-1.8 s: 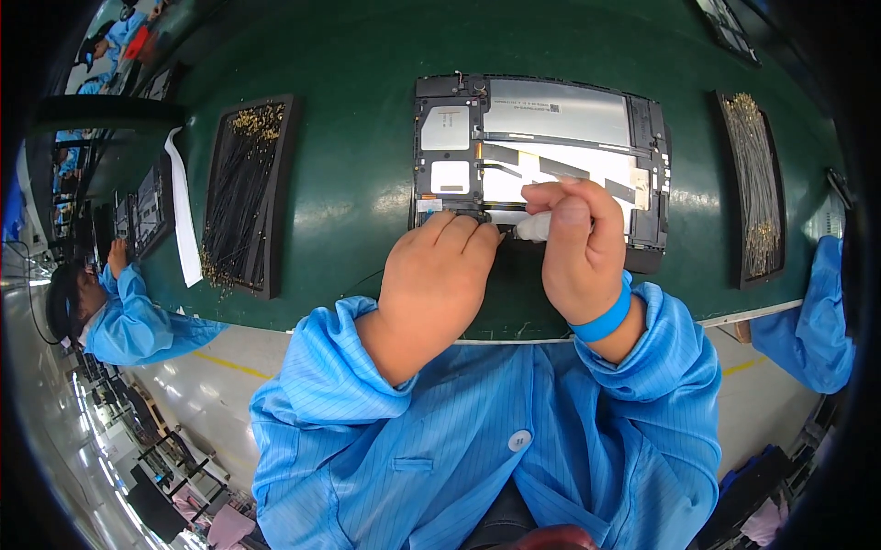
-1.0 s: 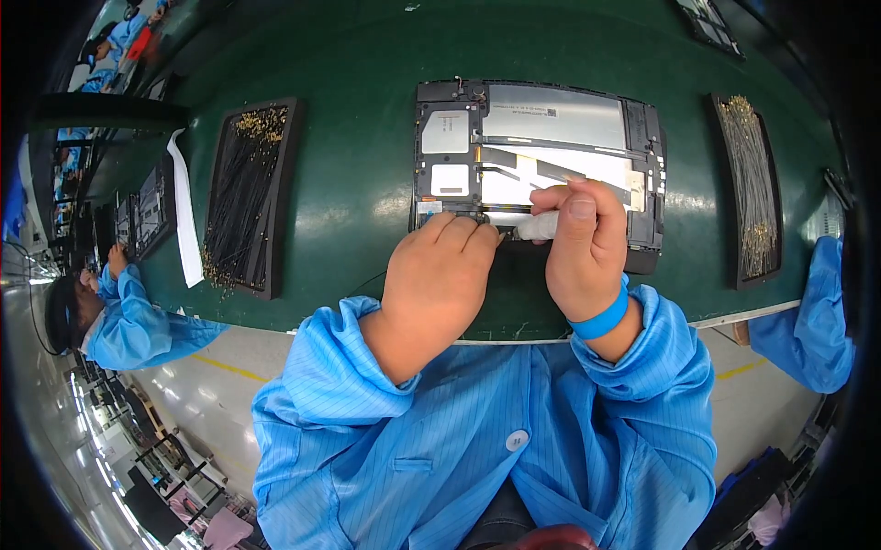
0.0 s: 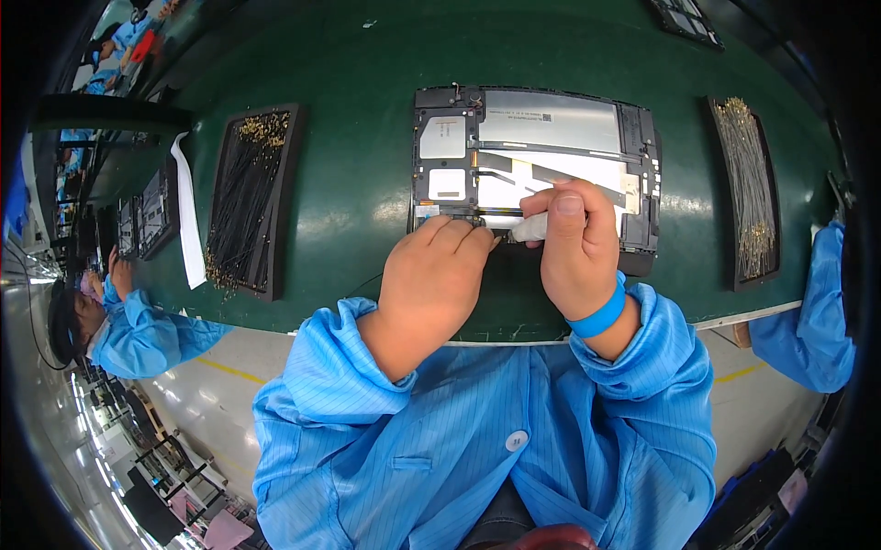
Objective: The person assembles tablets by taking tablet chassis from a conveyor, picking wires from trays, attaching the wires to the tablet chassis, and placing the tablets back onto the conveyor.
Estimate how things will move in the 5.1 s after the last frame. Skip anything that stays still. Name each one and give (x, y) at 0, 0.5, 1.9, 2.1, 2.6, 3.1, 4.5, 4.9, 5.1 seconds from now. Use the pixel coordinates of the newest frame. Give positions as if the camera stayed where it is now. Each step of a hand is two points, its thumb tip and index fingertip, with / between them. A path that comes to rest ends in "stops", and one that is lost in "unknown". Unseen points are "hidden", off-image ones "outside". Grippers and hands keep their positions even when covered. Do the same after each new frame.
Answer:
white pressing tool: (531, 230) hidden (522, 228) (524, 219) (527, 199) (536, 201) hidden hidden (745, 348)
thin black wire: (369, 282) hidden (369, 283) (382, 276) (414, 261) (477, 261) hidden hidden hidden
thin gray wire: hidden hidden hidden hidden hidden hidden hidden (753, 255) (771, 260)
left hand: (478, 253)/(484, 238) (462, 263)/(472, 246) (473, 249)/(484, 237) (465, 256)/(473, 246) (439, 263)/(458, 278) (437, 277)/(437, 261) (398, 239)/(444, 252) (405, 241)/(446, 252) (446, 269)/(457, 266)
right hand: (556, 204)/(555, 187) (469, 222)/(480, 225) (524, 198)/(526, 185) (468, 210)/(486, 211) (557, 136)/(540, 138) (564, 140)/(549, 140) (744, 251)/(746, 247) (753, 279)/(746, 284) (770, 294)/(755, 294)

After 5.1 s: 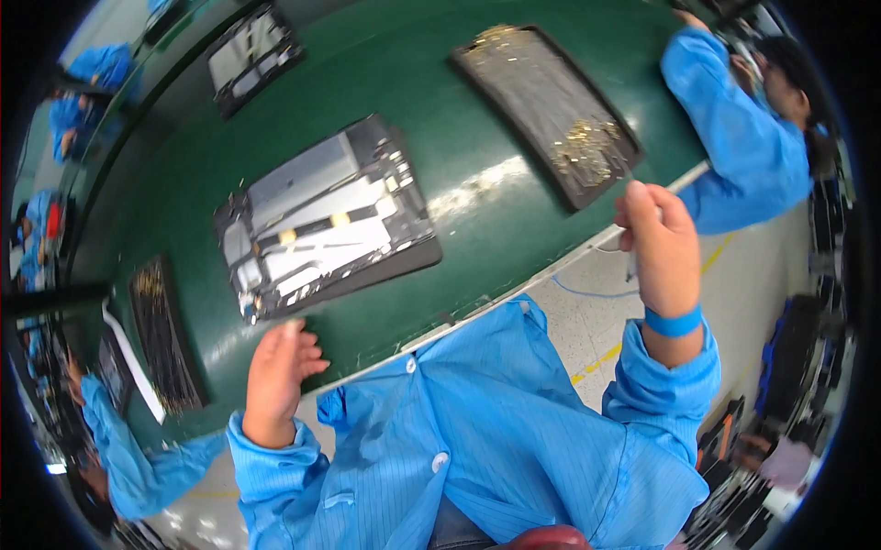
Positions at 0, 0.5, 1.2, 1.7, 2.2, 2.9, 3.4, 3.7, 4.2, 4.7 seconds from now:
white pressing tool: (632, 264) (418, 341) (404, 237) (389, 245) (427, 265) (477, 291) (428, 60) (383, 217) (374, 304) (374, 374)
open tablet chassis: (324, 223) (324, 223) (324, 223) (324, 223) (324, 223) (365, 209) (344, 45) (256, 57) stops
open tablet chassis: (255, 58) (255, 58) (255, 58) (255, 58) (255, 58) (255, 58) (255, 58) (151, 117) (135, 104) (319, 254)
thin gray wire: (611, 155) (304, 337) (278, 279) (281, 278) hidden hidden hidden hidden hidden hidden
left hand: (291, 330)/(306, 323) (381, 366)/(375, 343) (370, 268)/(366, 259) (371, 269)/(367, 260) (341, 263)/(339, 256) (226, 249)/(240, 239) (188, 159)/(207, 162) (158, 152)/(169, 146) (125, 156)/(133, 152) (244, 257)/(266, 261)
right hand: (626, 191)/(616, 201) (387, 365)/(406, 365) (423, 198)/(420, 174) (396, 219)/(399, 201) (356, 221)/(362, 214) (427, 235)/(443, 265) (397, 10)/(409, 37) (356, 185)/(368, 200) (343, 286)/(340, 285) (352, 380)/(352, 377)

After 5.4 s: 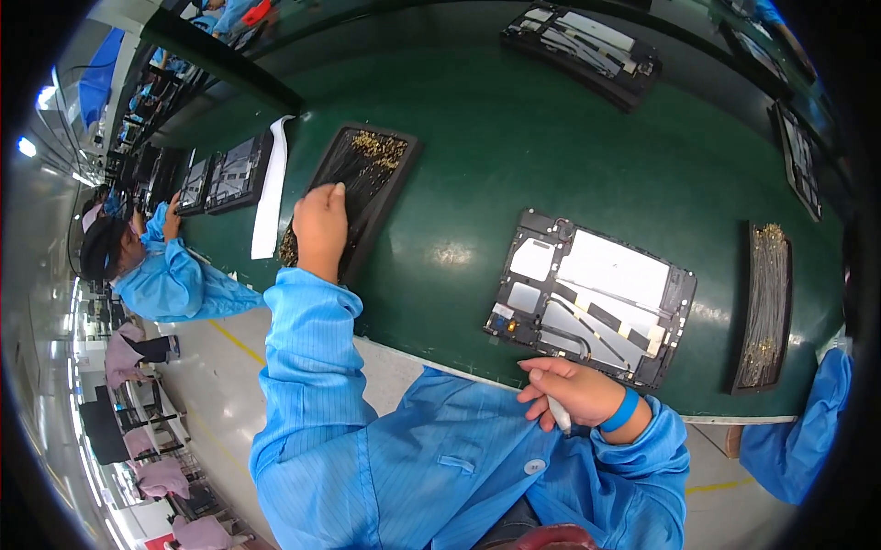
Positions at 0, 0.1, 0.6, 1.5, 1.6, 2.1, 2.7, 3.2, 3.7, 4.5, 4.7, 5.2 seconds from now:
white pressing tool: (559, 411) (560, 411) (569, 406) (571, 405) (570, 406) (571, 406) (565, 406) (564, 407) (559, 407) (582, 394) (596, 395) (557, 426)
thin black wire: (352, 175) (340, 193) (295, 273) hidden hidden hidden (295, 197) (314, 188) (347, 202) (470, 260) (480, 308) hidden
left hand: (340, 190)/(334, 189) (311, 191)/(304, 187) (256, 272)/(267, 267) (285, 258)/(270, 257) (303, 262)/(274, 250) (314, 270)/(294, 259) (271, 221)/(265, 220) (287, 197)/(285, 196) (328, 230)/(319, 223) (365, 309)/(372, 277) (378, 341)/(394, 306) (526, 395)/(538, 370)
right hand: (536, 373)/(523, 368) (537, 374)/(523, 371) (551, 365)/(535, 362) (555, 364)/(540, 362) (554, 367)/(538, 365) (554, 367)/(541, 366) (549, 366)/(535, 362) (545, 366)/(532, 362) (541, 367)/(528, 362) (575, 337)/(556, 303) (603, 334)/(572, 307) (548, 381)/(528, 386)

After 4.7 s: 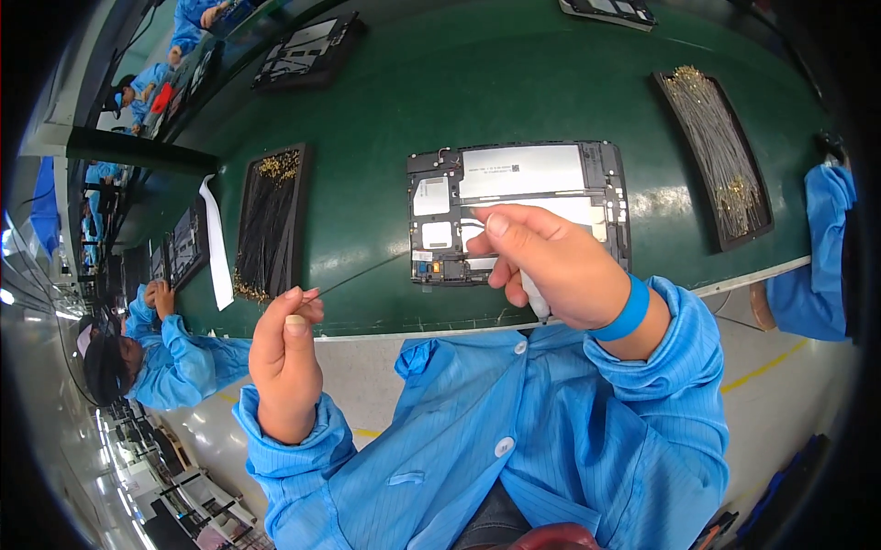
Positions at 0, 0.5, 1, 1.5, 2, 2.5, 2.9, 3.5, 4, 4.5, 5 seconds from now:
white pressing tool: (535, 296) (531, 354) (542, 300) (505, 266) (505, 255) (506, 245) (509, 251) (507, 256) (518, 280) (621, 262) hidden
thin black wire: (385, 261) hidden hidden hidden hidden (413, 315) (434, 277) (473, 291) (451, 265) hidden hidden
left hand: (293, 322)/(297, 286) (482, 334)/(480, 302) (474, 293)/(472, 278) (472, 290)/(473, 274) (469, 295)/(470, 275) (460, 310)/(467, 310) (403, 261)/(421, 269) (469, 305)/(475, 296) (465, 294)/(471, 291) (413, 285)/(439, 292) (409, 283)/(438, 292)
right hand: (494, 223)/(471, 221) (495, 309)/(485, 325) (531, 237)/(513, 239) (528, 247)/(524, 216) (486, 259)/(488, 251) (513, 187)/(502, 198) (510, 197)/(503, 201) (503, 199)/(501, 198) (455, 245)/(455, 223) (614, 206)/(601, 205) (724, 215)/(726, 216)

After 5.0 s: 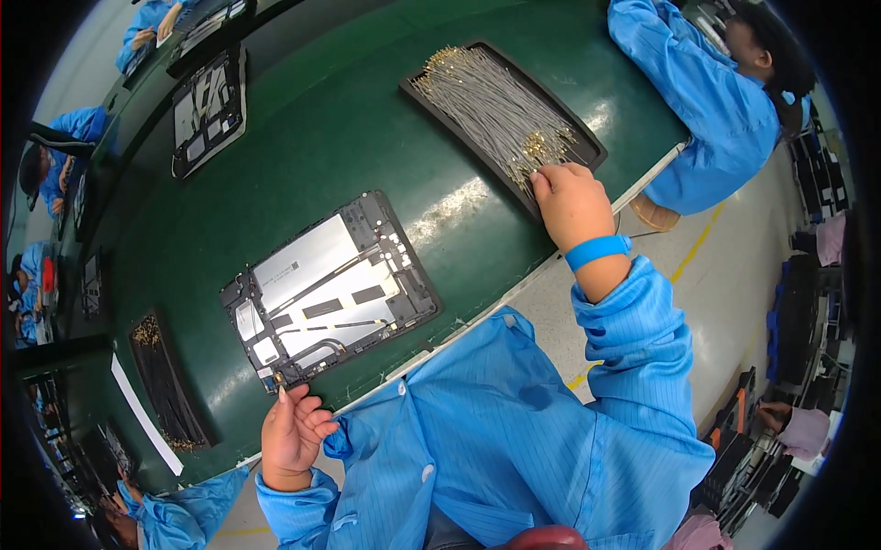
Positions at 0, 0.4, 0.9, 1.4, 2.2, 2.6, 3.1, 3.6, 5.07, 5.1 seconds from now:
white pressing tool: hidden hidden hidden hidden (402, 312) (400, 320) (410, 291) (463, 305) hidden hidden
open tablet chassis: (330, 291) (330, 291) (330, 291) (330, 291) (330, 291) (330, 291) (330, 291) (314, 270) (160, 106) (160, 106)
open tablet chassis: (208, 110) (208, 110) (208, 110) (208, 110) (208, 110) (208, 110) (208, 110) (208, 110) (83, 232) (89, 234)
thin gray wire: hidden (521, 151) (567, 146) (316, 395) (314, 368) (322, 369) hidden hidden hidden hidden
left hand: (277, 394)/(304, 390) (279, 391)/(307, 389) (355, 401)/(348, 385) (403, 400)/(390, 379) (377, 345)/(372, 329) (380, 347)/(376, 331) (273, 326)/(263, 320) (218, 308)/(246, 304) (87, 286)/(93, 268) (98, 301)/(103, 280)
right hand: (540, 178)/(546, 176) (539, 172)/(540, 169) (595, 175)/(592, 181) (402, 387)/(409, 392) (418, 290)/(410, 264) (414, 302)/(407, 277) (402, 250)/(403, 238) (419, 256)/(424, 271) (318, 296)/(315, 277) (315, 322)/(311, 302)

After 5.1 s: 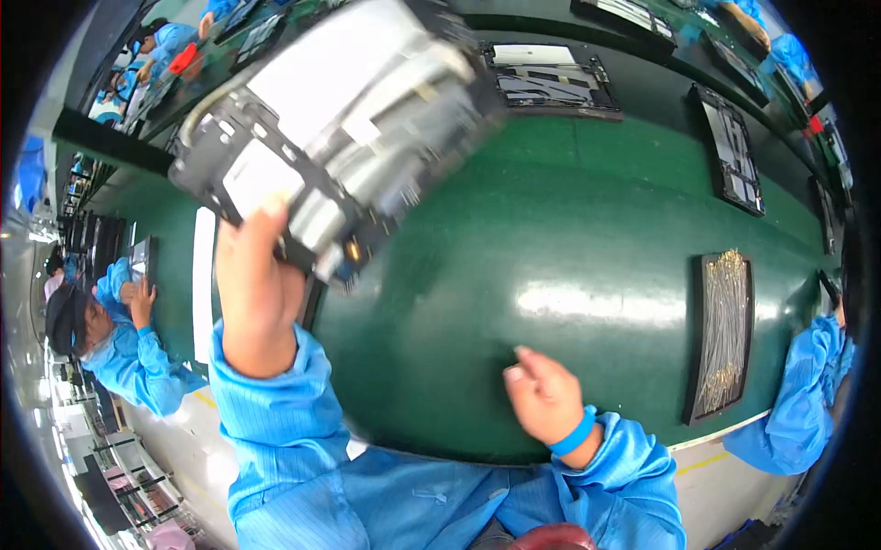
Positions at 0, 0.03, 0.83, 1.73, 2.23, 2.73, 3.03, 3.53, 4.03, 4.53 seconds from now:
white pressing tool: hidden hidden hidden hidden (530, 474) (524, 463) (512, 432) (491, 430) (496, 416) (501, 404)
open tablet chassis: (337, 137) (362, 158) (518, 367) stops
thin black wire: hidden hidden (276, 270) (448, 410) (465, 432) (400, 431) (365, 428) (363, 421) (361, 420) (396, 392)
left hand: (265, 181)/(283, 155) (276, 219)/(293, 185) (267, 288)/(262, 286) (402, 403)/(406, 400) (430, 432)/(437, 430) (461, 422)/(465, 417) (460, 417)/(468, 410) (458, 418)/(467, 410) (450, 423)/(452, 412) (393, 391)/(398, 384)
right hand: (521, 373)/(523, 348) (502, 390)/(505, 366) (446, 457)/(442, 431) (481, 443)/(480, 396) (507, 439)/(497, 424) (511, 431)/(498, 409) (537, 410)/(539, 373) (508, 422)/(515, 397) (466, 420)/(473, 404) (530, 377)/(519, 347)

